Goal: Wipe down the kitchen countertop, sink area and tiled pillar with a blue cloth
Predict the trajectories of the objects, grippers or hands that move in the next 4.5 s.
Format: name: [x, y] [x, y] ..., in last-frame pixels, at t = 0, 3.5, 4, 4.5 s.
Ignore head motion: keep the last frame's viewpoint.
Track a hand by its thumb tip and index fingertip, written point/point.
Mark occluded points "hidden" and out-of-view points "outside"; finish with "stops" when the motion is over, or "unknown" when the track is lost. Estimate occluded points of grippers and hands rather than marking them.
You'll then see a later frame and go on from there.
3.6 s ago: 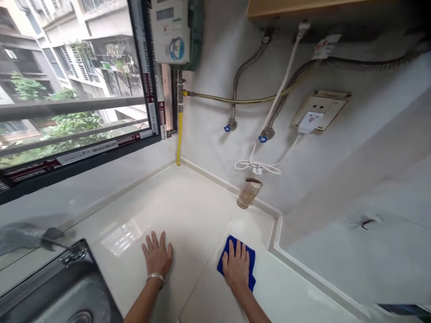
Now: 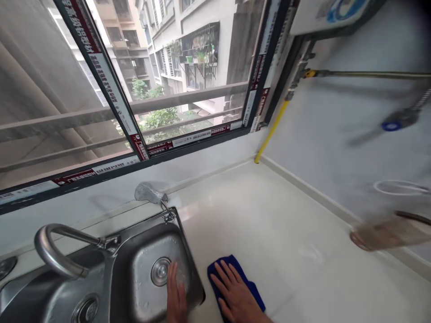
blue cleaning cloth: [234, 284] [198, 235] [258, 300] [264, 292]
right hand: [223, 299]/[210, 276] [191, 245]/[180, 236] [248, 322]/[231, 297] [251, 299]/[237, 278]

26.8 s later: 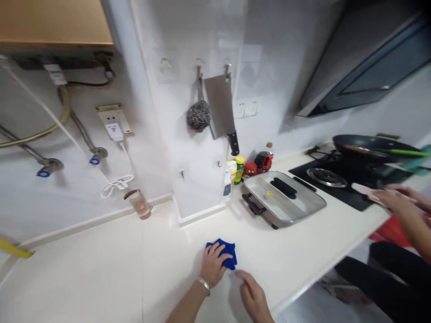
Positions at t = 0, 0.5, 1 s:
blue cleaning cloth: [223, 253] [224, 257] [227, 264]
left hand: [225, 271]/[232, 260] [218, 268]/[222, 248] [217, 241]/[215, 225]
right hand: [247, 287]/[239, 277] [228, 261]/[228, 243] [239, 249]/[237, 248]

